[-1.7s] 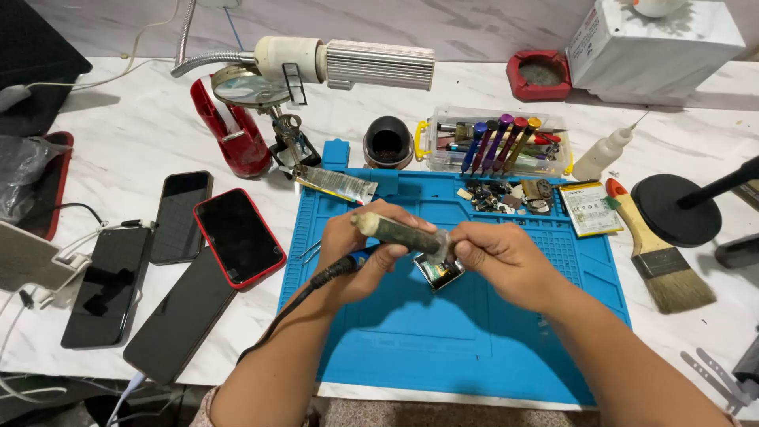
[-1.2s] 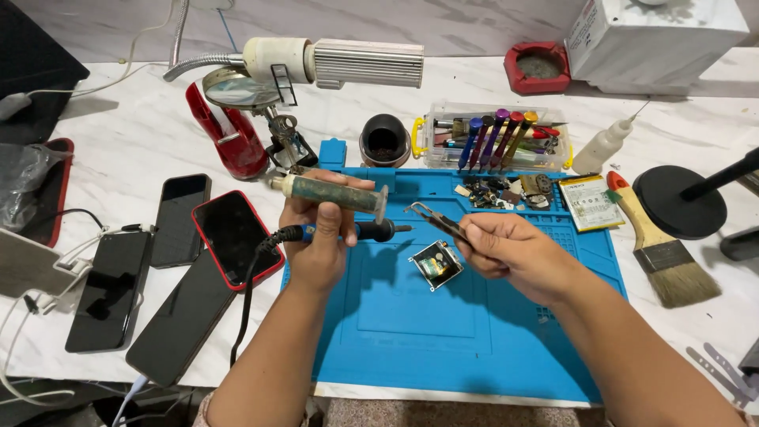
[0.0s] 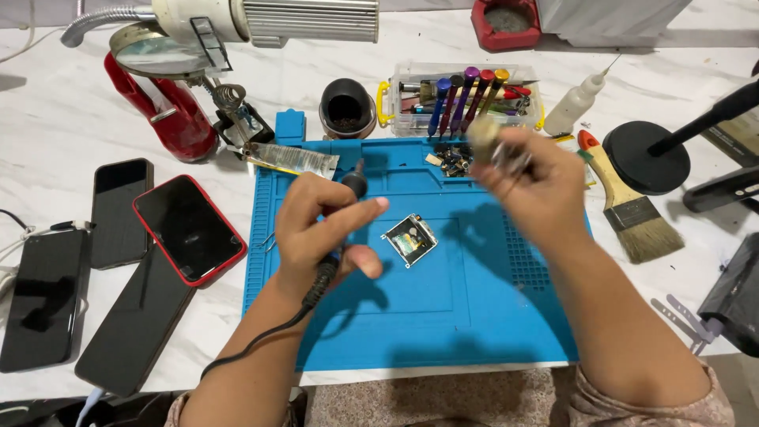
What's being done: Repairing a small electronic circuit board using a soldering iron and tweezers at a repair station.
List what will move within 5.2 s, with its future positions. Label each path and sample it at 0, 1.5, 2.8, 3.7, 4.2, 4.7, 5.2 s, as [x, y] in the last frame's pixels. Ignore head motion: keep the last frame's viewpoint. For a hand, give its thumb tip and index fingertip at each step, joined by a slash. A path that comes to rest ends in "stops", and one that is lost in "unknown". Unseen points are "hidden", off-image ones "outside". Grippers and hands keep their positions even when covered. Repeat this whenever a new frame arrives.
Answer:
blue and black soldering iron: [346, 202] [300, 172] [309, 198] [316, 199] stops
curved metal tweezers: [512, 164] [578, 116] [433, 219] [432, 223] [432, 224] [434, 223] [432, 214]
left hand: [383, 276]/[384, 205] [284, 154]/[287, 148] [292, 149]/[303, 175] [301, 152]/[312, 177] stops
right hand: [464, 167]/[485, 142] [603, 101]/[594, 97] [429, 223]/[437, 212] [421, 230]/[433, 221] [421, 232]/[433, 221] [426, 230]/[436, 220] [420, 220]/[431, 212]

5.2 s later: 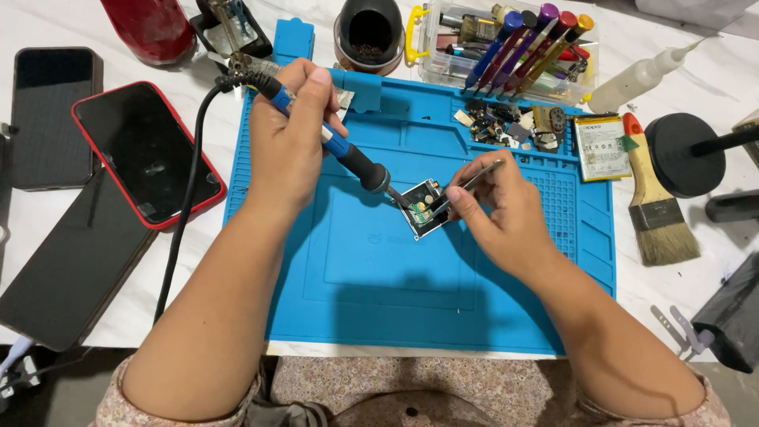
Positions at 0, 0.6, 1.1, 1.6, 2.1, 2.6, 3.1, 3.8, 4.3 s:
blue and black soldering iron: [336, 144] [338, 146] [340, 148] [339, 149] [276, 177] [345, 148] [334, 149] stops
curved metal tweezers: [467, 185] [462, 176] [461, 177] [461, 177] [428, 189] [484, 183] [476, 177] [452, 179] [449, 183]
small square circuit board module: [425, 208] [425, 209] [424, 210] [425, 209] [392, 230] [445, 216] [429, 212] [419, 209] [418, 210]
left hand: [323, 72]/[330, 111] [322, 74]/[332, 113] [326, 78]/[336, 113] [327, 77]/[337, 112] [242, 105]/[266, 139] [324, 71]/[338, 108] [312, 76]/[326, 110] [320, 82]/[330, 117] [322, 83]/[328, 116]
right hand: [452, 189]/[465, 182] [448, 176]/[473, 148] [450, 176]/[470, 146] [453, 173]/[472, 146] [414, 194]/[428, 156] [476, 184]/[496, 142] [469, 173]/[492, 140] [447, 173]/[465, 145] [443, 178]/[460, 150]

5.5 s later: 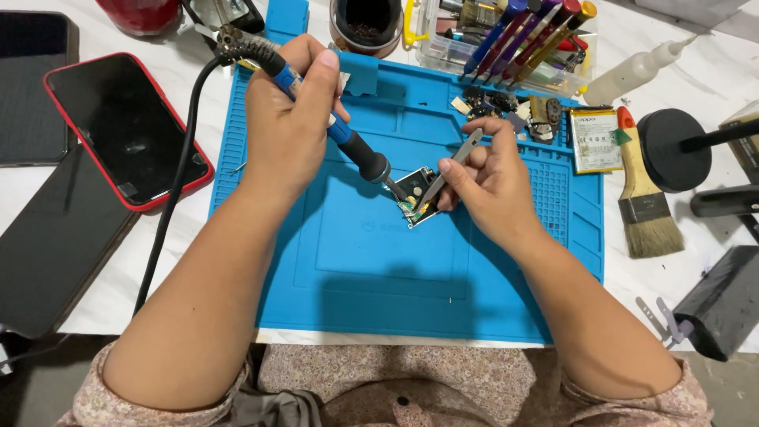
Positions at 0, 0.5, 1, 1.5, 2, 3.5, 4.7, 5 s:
curved metal tweezers: [449, 167] [454, 180] [454, 185] [461, 180] [472, 188] [510, 181] [465, 195] [464, 198]
left hand: [329, 56]/[334, 93] [330, 55]/[334, 94] [331, 55]/[335, 93] [330, 54]/[337, 93] [306, 41]/[317, 87] [310, 47]/[324, 91] [326, 59]/[334, 102] [336, 66]/[343, 108]
right hand: [444, 161]/[463, 135] [457, 178]/[480, 163] [463, 183]/[489, 172] [466, 181]/[482, 156] [465, 185]/[495, 168] [545, 151]/[528, 161] [453, 205]/[467, 185] [449, 208]/[461, 186]

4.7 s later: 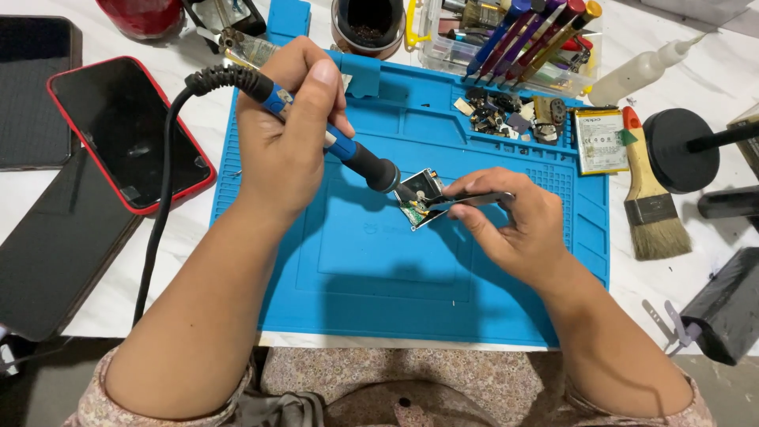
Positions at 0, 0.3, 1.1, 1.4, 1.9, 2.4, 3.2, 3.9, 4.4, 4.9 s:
curved metal tweezers: [470, 199] [468, 202] [473, 201] [474, 197] [470, 195] [454, 222] [451, 254] [466, 238] [474, 230] [476, 229]
left hand: [327, 65]/[336, 108] [338, 72]/[345, 114] [342, 83]/[348, 121] [348, 81]/[350, 125] [341, 68]/[342, 112] [337, 65]/[341, 106] [334, 60]/[339, 104] [337, 64]/[338, 106] [338, 66]/[336, 112] [344, 68]/[344, 111]
right hand: [457, 209]/[471, 189] [453, 212]/[466, 190] [457, 213]/[473, 187] [462, 207]/[478, 182] [455, 206]/[472, 187] [441, 230]/[454, 226] [445, 263]/[457, 265] [453, 240]/[464, 243] [460, 232]/[458, 222] [461, 232]/[459, 225]

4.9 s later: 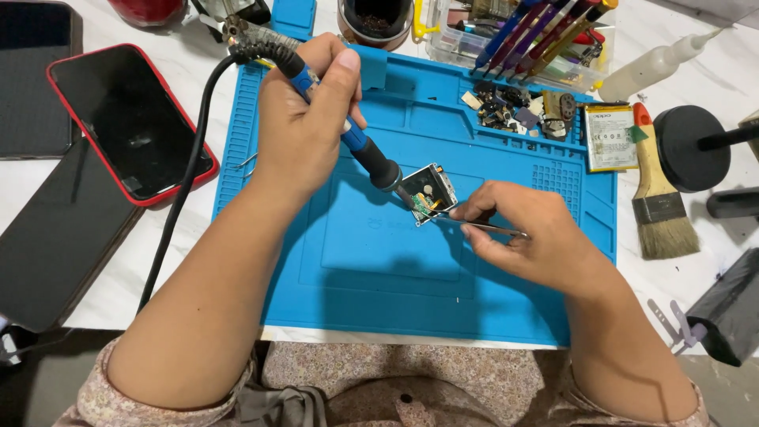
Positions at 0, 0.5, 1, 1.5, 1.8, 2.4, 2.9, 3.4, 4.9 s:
blue and black soldering iron: [353, 138] [352, 135] [351, 137] [338, 125] [350, 131] [344, 125] [347, 131] [348, 132] [355, 136]
left hand: [352, 57]/[350, 102] [348, 55]/[347, 101] [349, 53]/[349, 101] [324, 39]/[333, 84] [343, 48]/[349, 90] [332, 42]/[342, 82] [339, 47]/[345, 89] [336, 44]/[346, 89] [345, 52]/[350, 97]

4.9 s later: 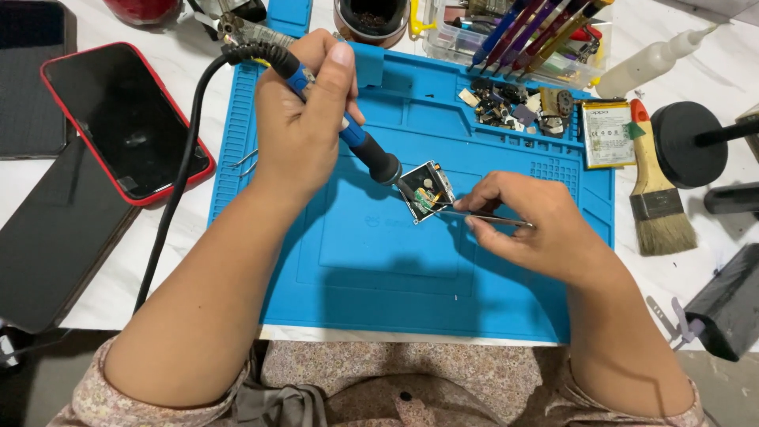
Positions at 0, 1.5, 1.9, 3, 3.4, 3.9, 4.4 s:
blue and black soldering iron: [352, 134] [357, 140] [355, 140] [358, 146] [355, 141] [357, 144] [370, 151]
curved metal tweezers: [485, 217] [490, 173] [487, 171] [489, 179] [490, 179] [490, 179] [500, 175]
left hand: [341, 50]/[347, 95] [349, 58]/[357, 104] [348, 60]/[353, 104] [354, 62]/[359, 113] [342, 58]/[351, 101] [350, 62]/[352, 113] [362, 81]/[363, 121]
right hand: [473, 222]/[468, 211] [483, 174]/[494, 166] [476, 170]/[492, 163] [471, 180]/[485, 176] [474, 178]/[487, 174] [471, 177]/[487, 176] [481, 174]/[490, 172]

